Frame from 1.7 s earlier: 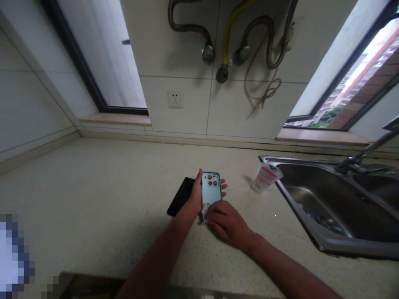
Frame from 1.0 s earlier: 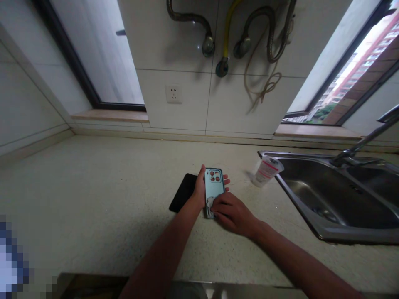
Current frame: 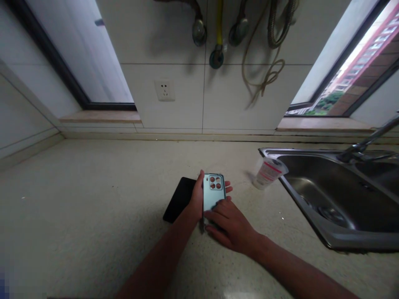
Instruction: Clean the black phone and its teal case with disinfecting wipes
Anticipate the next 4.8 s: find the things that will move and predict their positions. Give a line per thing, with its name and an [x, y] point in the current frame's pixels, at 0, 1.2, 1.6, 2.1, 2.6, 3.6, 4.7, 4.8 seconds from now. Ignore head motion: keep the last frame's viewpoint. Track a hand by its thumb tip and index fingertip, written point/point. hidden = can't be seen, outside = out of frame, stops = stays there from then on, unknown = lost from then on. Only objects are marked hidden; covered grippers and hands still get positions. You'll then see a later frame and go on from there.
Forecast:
teal phone case: [214, 195] hidden [215, 204] [226, 214] [223, 211] [217, 205] [225, 217] [224, 218]
white disinfecting wipe: [206, 220] [209, 205] [218, 221] [228, 192] [218, 192] [212, 228] [225, 189] [225, 190]
right hand: [209, 227]/[205, 219] [212, 206]/[202, 204] [221, 224]/[218, 230] [232, 196]/[224, 193] [221, 205]/[212, 200] [223, 238]/[215, 242] [230, 196]/[224, 192] [230, 195]/[223, 191]

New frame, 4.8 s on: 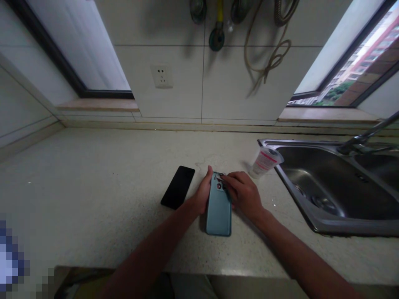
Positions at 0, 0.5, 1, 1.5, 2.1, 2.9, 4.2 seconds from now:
teal phone case: [219, 203] [215, 191] [209, 190] [220, 190] [216, 190] [218, 197] [213, 195]
white disinfecting wipe: [220, 178] [207, 201] [215, 189] hidden hidden [219, 172] [211, 191]
left hand: [212, 168]/[231, 180] [202, 163]/[222, 171] [195, 160]/[214, 166] [217, 169]/[213, 164] [216, 171]/[219, 170] [208, 166]/[227, 171] [203, 163]/[224, 169]
right hand: [225, 183]/[219, 179] [212, 205]/[202, 202] [221, 194]/[216, 193] [225, 182]/[214, 181] [222, 178]/[221, 177] [227, 176]/[224, 171] [217, 196]/[213, 195]

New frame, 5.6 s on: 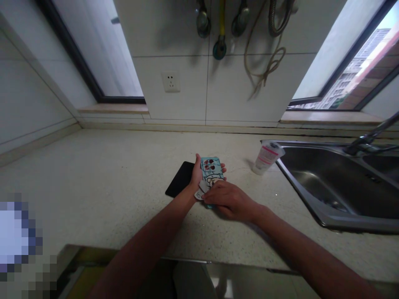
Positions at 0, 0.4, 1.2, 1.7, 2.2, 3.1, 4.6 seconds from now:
teal phone case: [213, 176] [213, 179] [223, 186] [217, 179] [212, 180] [225, 186] [224, 180]
white disinfecting wipe: [201, 192] [210, 189] [222, 159] [205, 197] [220, 187] [229, 162] [239, 179]
left hand: [198, 155]/[218, 161] [198, 155]/[218, 160] [207, 156]/[226, 159] [199, 155]/[219, 159] [195, 156]/[216, 158] [207, 157]/[229, 161] [218, 159]/[215, 163]
right hand: [215, 202]/[201, 203] [216, 199]/[213, 201] [227, 170]/[220, 165] [215, 206]/[210, 208] [227, 198]/[228, 201] [233, 163]/[234, 164] [243, 168]/[243, 172]

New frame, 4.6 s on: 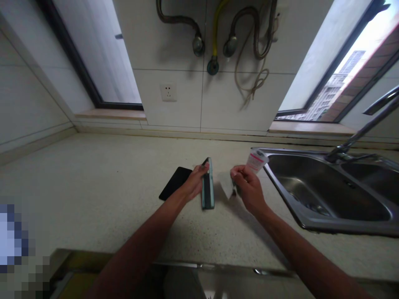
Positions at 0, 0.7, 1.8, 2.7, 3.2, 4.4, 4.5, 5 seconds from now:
teal phone case: [208, 184] [214, 199] [208, 214] stops
black-screened phone with white back: [175, 184] [175, 184] [186, 187] [204, 187] [213, 195] [203, 184] [205, 186] [211, 195]
white disinfecting wipe: [228, 184] [221, 180] [227, 178] [223, 179] [208, 169] [203, 181] [206, 176] [204, 172]
left hand: [209, 165]/[207, 169] [211, 185]/[208, 174] [197, 183]/[183, 166] [185, 160]/[209, 170] [199, 166]/[219, 172] [189, 165]/[209, 165] [192, 166]/[209, 165] [194, 164]/[218, 167]
right hand: [231, 174]/[231, 178] [222, 173]/[223, 173] [229, 170]/[228, 169] [229, 170]/[226, 169] [218, 182]/[208, 171] [212, 197]/[203, 188] [211, 196]/[204, 179] [204, 196]/[199, 178]

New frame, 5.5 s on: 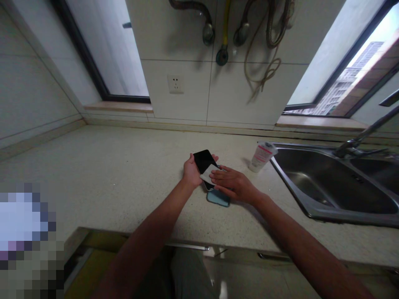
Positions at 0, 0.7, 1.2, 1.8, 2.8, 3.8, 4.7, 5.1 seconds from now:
black-screened phone with white back: [208, 169] [214, 176] [220, 187] hidden [206, 167] [217, 181] [219, 191] [225, 172]
white disinfecting wipe: [209, 174] [215, 160] [214, 162] [206, 177] [209, 174] [225, 162] [221, 164] [242, 157]
left hand: [192, 154]/[208, 153] [199, 153]/[218, 154] [204, 155]/[228, 160] unknown
right hand: [217, 188]/[208, 184] [219, 174]/[214, 160] [219, 175]/[213, 163] [212, 195]/[204, 188] [218, 186]/[211, 183] [227, 162]/[227, 162] [224, 166]/[221, 162] [241, 156]/[238, 154]

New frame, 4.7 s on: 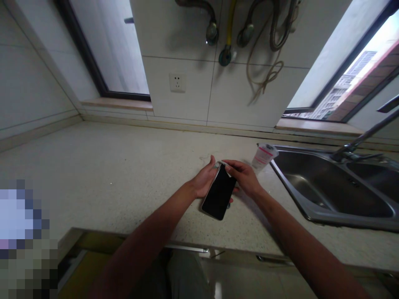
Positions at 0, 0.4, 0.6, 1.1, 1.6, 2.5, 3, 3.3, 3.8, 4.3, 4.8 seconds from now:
black-screened phone with white back: [219, 192] [226, 173] [228, 171] [224, 175] [221, 175] [216, 166] [218, 174] [219, 174] [217, 177] [218, 172] [218, 172]
white disinfecting wipe: [222, 165] [243, 159] [241, 157] [238, 151] [228, 157] [207, 181] [224, 155] [227, 155] [219, 158] [211, 172] [227, 159]
left hand: [213, 157]/[235, 169] [222, 164]/[237, 178] [224, 167]/[233, 180] [228, 174]/[232, 166] [211, 157]/[232, 162] [206, 155]/[226, 160] [210, 156]/[231, 161] [210, 156]/[230, 162] [213, 158]/[230, 164] [206, 155]/[228, 163] [207, 153]/[229, 160]
right hand: [225, 167]/[222, 163] [242, 157]/[239, 155] [244, 157]/[241, 156] [240, 157]/[238, 152] [232, 163]/[229, 156] [217, 191]/[206, 184] [225, 171]/[225, 154] [229, 167]/[230, 150] [217, 176]/[218, 155] [217, 182]/[208, 178] [231, 167]/[225, 160]

